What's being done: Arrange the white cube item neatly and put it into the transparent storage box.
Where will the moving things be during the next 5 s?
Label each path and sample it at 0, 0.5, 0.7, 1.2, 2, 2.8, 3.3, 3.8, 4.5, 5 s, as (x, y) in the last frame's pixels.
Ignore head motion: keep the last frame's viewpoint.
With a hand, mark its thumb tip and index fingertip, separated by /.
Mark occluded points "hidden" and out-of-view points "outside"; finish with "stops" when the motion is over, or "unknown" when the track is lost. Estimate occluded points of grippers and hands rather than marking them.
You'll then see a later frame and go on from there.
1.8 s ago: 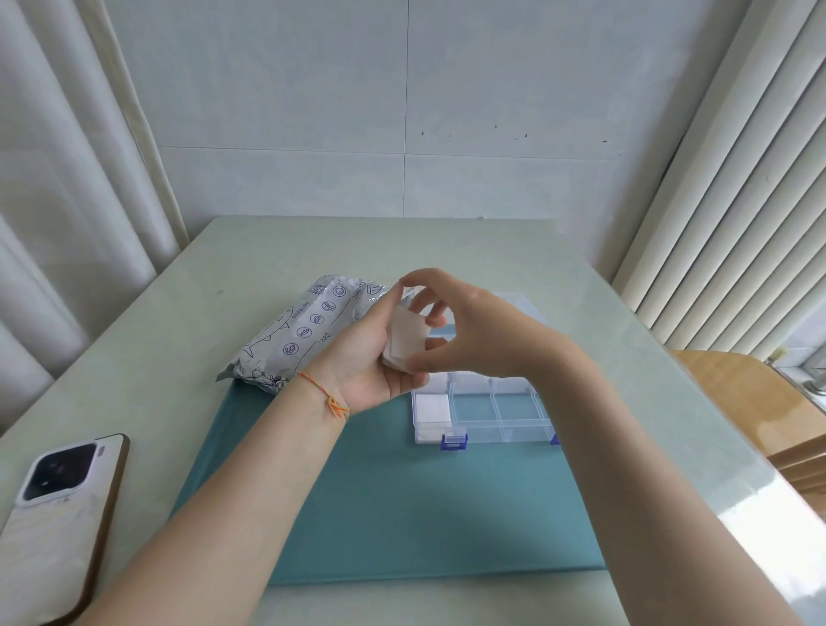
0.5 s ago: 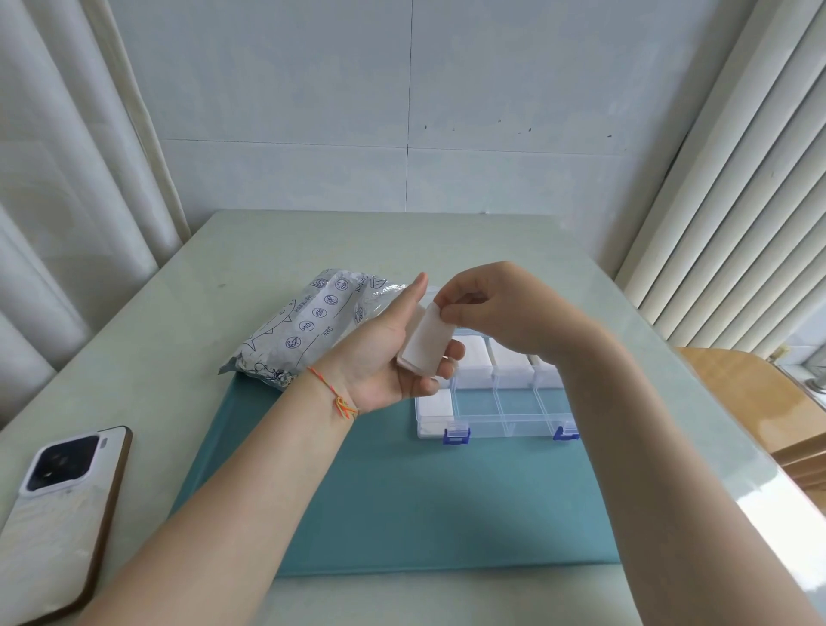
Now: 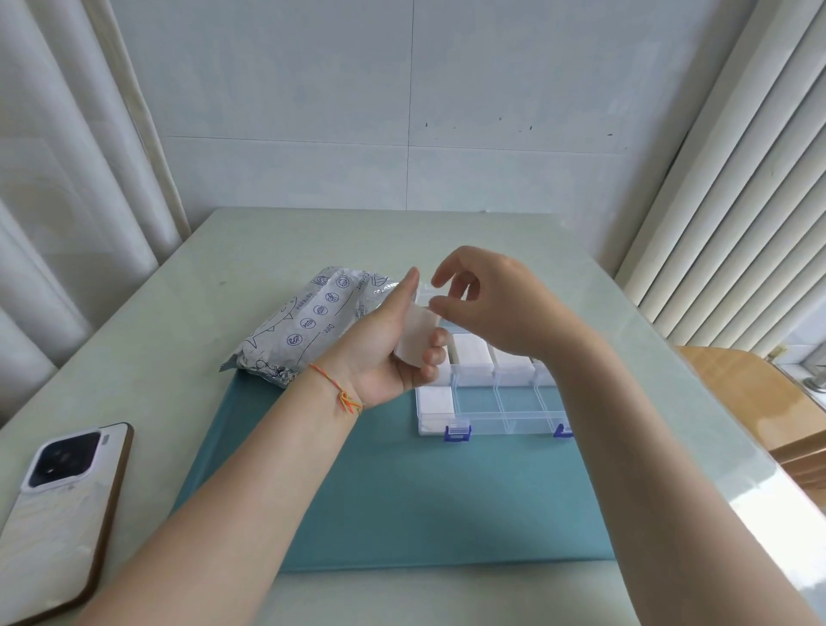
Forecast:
printed silver foil bag: (310, 323) (310, 323) (310, 323) (310, 323) (310, 323) (310, 323) (333, 324) (309, 327) (320, 321) (300, 318)
stack of white square pads: (417, 336) (416, 318) (421, 319) (443, 337) (437, 386) (431, 405) (437, 398) stops
stack of white square pads: hidden hidden hidden hidden hidden hidden hidden hidden (375, 294) (421, 309)
left hand: (425, 270)/(443, 317) (408, 259)/(454, 284) (418, 262)/(461, 301) (451, 307)/(451, 316) (406, 378)/(418, 379) (413, 378)/(432, 382) (316, 329)/(296, 345) (282, 309)/(272, 334) (309, 317)/(304, 323) (456, 315)/(427, 282)
right hand: (432, 299)/(435, 282) (395, 345)/(397, 266) (391, 355)/(404, 305) (453, 319)/(459, 332) (454, 374)/(454, 373) (436, 397)/(446, 393) (380, 336)/(360, 344) (342, 317)/(361, 339) (391, 290)/(398, 294) (414, 296)/(428, 315)

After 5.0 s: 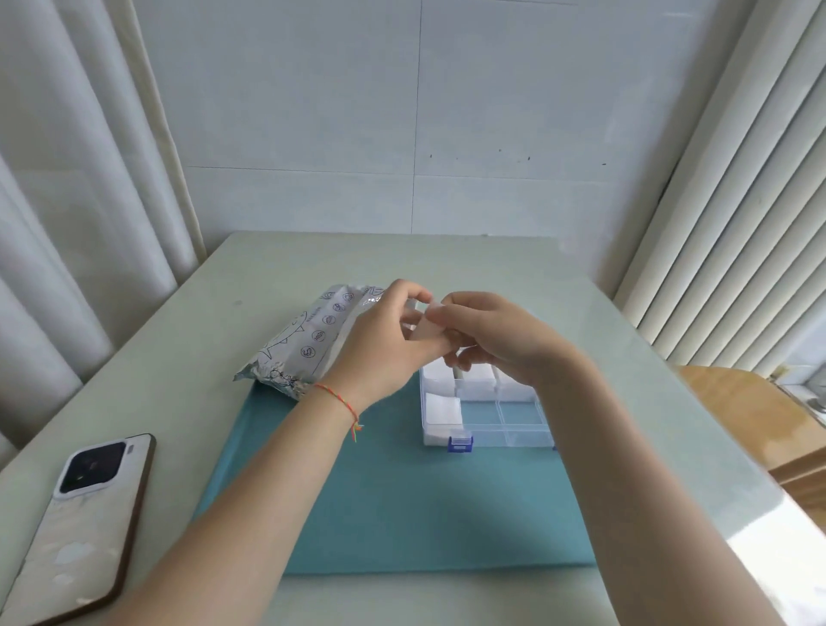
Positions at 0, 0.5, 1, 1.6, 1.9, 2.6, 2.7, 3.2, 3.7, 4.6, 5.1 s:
stack of white square pads: (430, 327) (413, 333) (411, 335) (407, 345) (405, 347) (419, 348) (430, 341) (441, 312) (436, 327) (452, 387) (442, 410)
left hand: (463, 332)/(436, 302) (409, 291)/(435, 305) (406, 295)/(435, 312) (404, 273)/(432, 313) (412, 276)/(450, 317) (416, 287)/(449, 320) (428, 304)/(445, 319) (432, 304)/(432, 304) (433, 318)/(446, 316) (422, 381)/(418, 385) (418, 392)/(438, 402)
right hand: (424, 314)/(436, 333) (402, 368)/(411, 304) (402, 360)/(405, 303) (399, 376)/(393, 319) (403, 374)/(388, 321) (403, 373)/(407, 326) (411, 367)/(417, 317) (450, 310)/(451, 315) (458, 320)/(461, 329) (461, 375)/(474, 365) (455, 398)/(463, 392)

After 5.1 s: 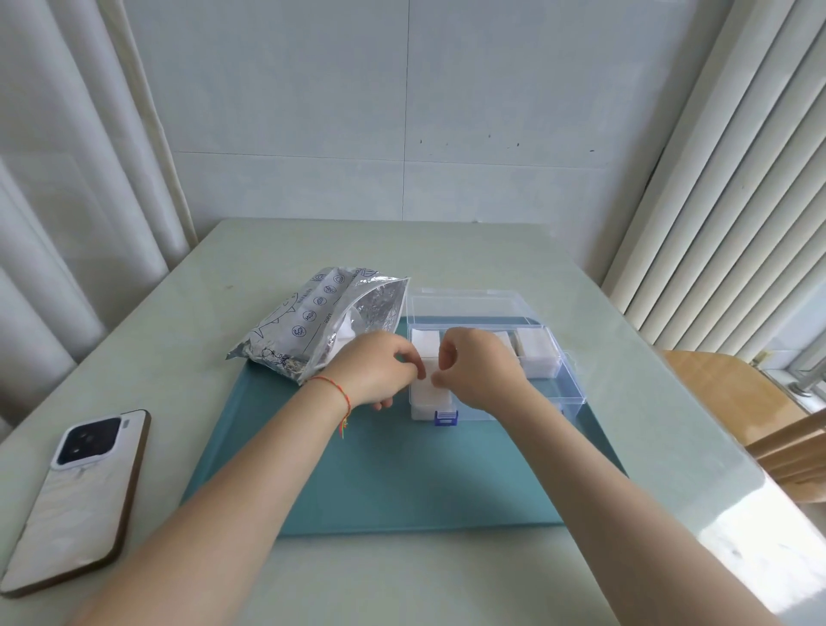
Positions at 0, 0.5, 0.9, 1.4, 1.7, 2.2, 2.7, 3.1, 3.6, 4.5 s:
printed silver foil bag: (323, 319) (323, 319) (328, 307) (316, 323) (316, 326) (323, 317) (300, 302) stops
stack of white square pads: hidden hidden hidden hidden (337, 338) (350, 313) (406, 290) (424, 285) (410, 293) (405, 295)
left hand: (404, 368)/(424, 378) (372, 306)/(365, 305) (333, 342)/(311, 327) (286, 324)/(296, 303) (320, 303)/(323, 302) (314, 286)/(308, 287) (390, 269)/(390, 272) (412, 295)/(411, 283) (400, 276)/(426, 280) (399, 284)/(420, 277)
right hand: (441, 374)/(448, 367) (423, 354)/(432, 357) (355, 351)/(340, 341) (354, 329)/(363, 321) (344, 349)/(361, 343) (368, 305)/(370, 296) (413, 289)/(416, 287) (448, 260)/(455, 264) (429, 277)/(429, 281) (414, 277)/(429, 268)

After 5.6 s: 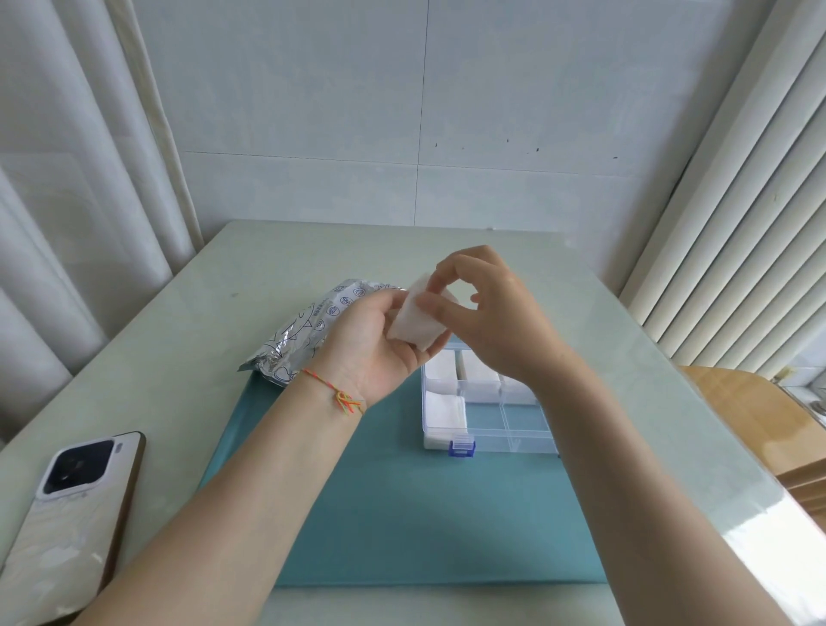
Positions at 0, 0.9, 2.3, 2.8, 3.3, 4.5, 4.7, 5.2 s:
printed silver foil bag: (307, 330) (307, 330) (307, 330) (307, 330) (307, 330) (307, 330) (307, 330) (361, 339)
stack of white square pads: (422, 315) (430, 309) (437, 298) (437, 310) (449, 308) (447, 423) (448, 411) (443, 413)
left hand: (416, 299)/(438, 292) (431, 288)/(451, 286) (429, 280)/(457, 287) (442, 290)/(462, 304) (446, 313)/(446, 313) (447, 421)/(441, 399) (447, 422)/(435, 397) (372, 343)/(344, 327)
right hand: (421, 295)/(426, 294) (440, 284)/(452, 287) (410, 322)/(442, 290) (415, 334)/(443, 298) (451, 303)/(470, 286) (450, 414)/(441, 410) (453, 408)/(457, 408) (422, 337)/(416, 344)

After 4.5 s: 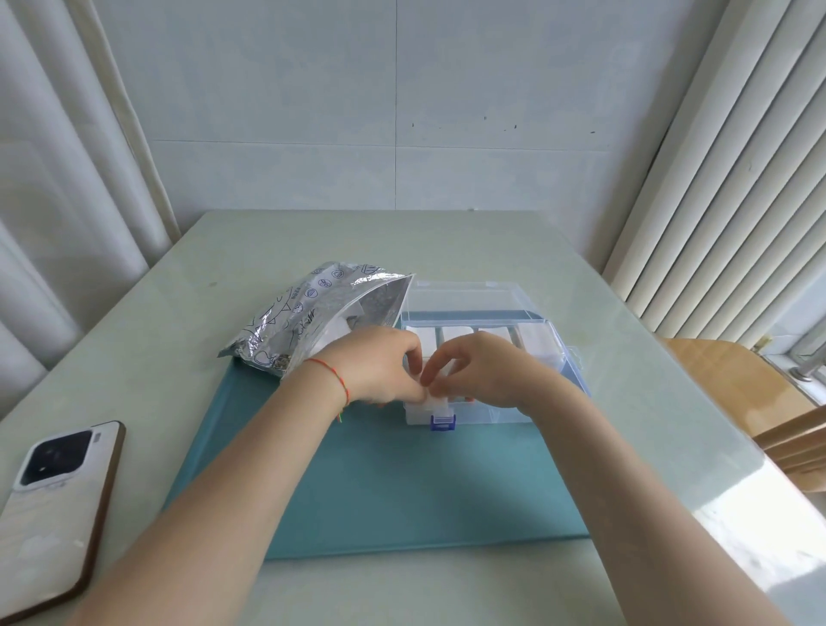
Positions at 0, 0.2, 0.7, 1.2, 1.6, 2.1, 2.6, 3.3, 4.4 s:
printed silver foil bag: (316, 315) (316, 315) (339, 316) (329, 319) (329, 321) (339, 327) (307, 314) stops
stack of white square pads: hidden hidden hidden hidden (335, 322) (364, 300) (379, 269) (378, 270) (380, 278)
left hand: (428, 394)/(421, 374) (428, 396)/(416, 373) (349, 321)/(320, 306) (303, 304)/(285, 316) (306, 305)/(291, 316) (333, 302)/(317, 295) (375, 271)/(374, 274) (368, 254)/(381, 261) (370, 275)/(389, 273)
right hand: (431, 387)/(422, 385) (433, 382)/(437, 382) (399, 312)/(393, 320) (325, 345)/(335, 333) (339, 337)/(353, 344) (399, 284)/(392, 278) (417, 275)/(406, 270) (400, 270)/(402, 276) (391, 273)/(406, 282)

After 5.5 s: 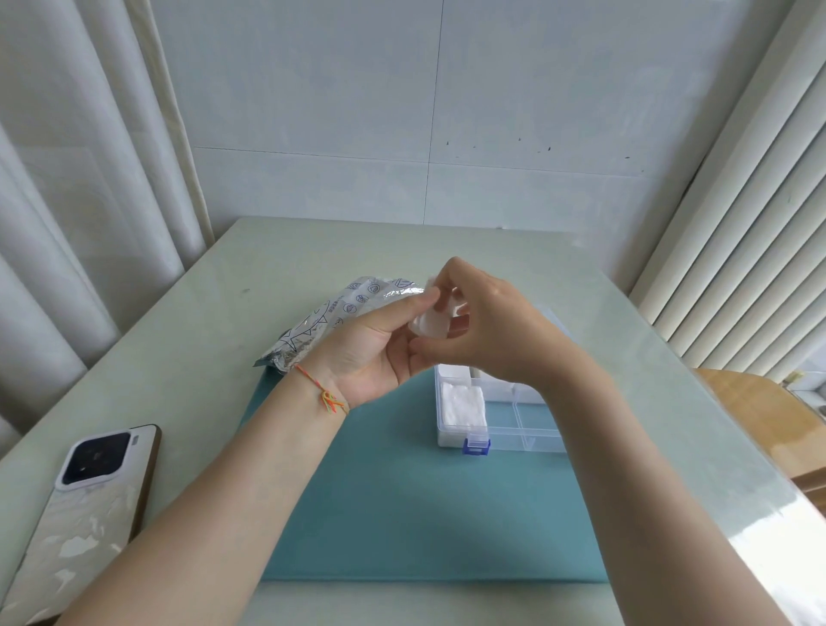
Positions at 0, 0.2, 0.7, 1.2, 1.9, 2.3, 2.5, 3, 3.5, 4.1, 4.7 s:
printed silver foil bag: (328, 323) (328, 323) (328, 323) (328, 323) (328, 323) (328, 323) (370, 330) stops
stack of white square pads: (432, 314) (434, 315) (499, 343) (495, 404) (489, 425) (491, 418) (491, 418) (491, 418) (491, 418) (491, 418) hidden
left hand: (437, 291)/(465, 294) (440, 293)/(469, 297) (481, 336)/(481, 352) (485, 399)/(491, 407) (469, 394)/(480, 404) (437, 334)/(444, 339) (368, 330)/(354, 311) (331, 313)/(325, 329) (335, 317)/(329, 334) stops
right hand: (410, 338)/(440, 304) (429, 314)/(442, 287) (515, 340)/(516, 341) (521, 402)/(524, 400) (504, 403)/(490, 417) (487, 350)/(470, 359) (429, 329)/(404, 334) (352, 372)/(393, 330) (362, 353)/(366, 336) (388, 345)/(381, 329) (384, 355)/(388, 359)

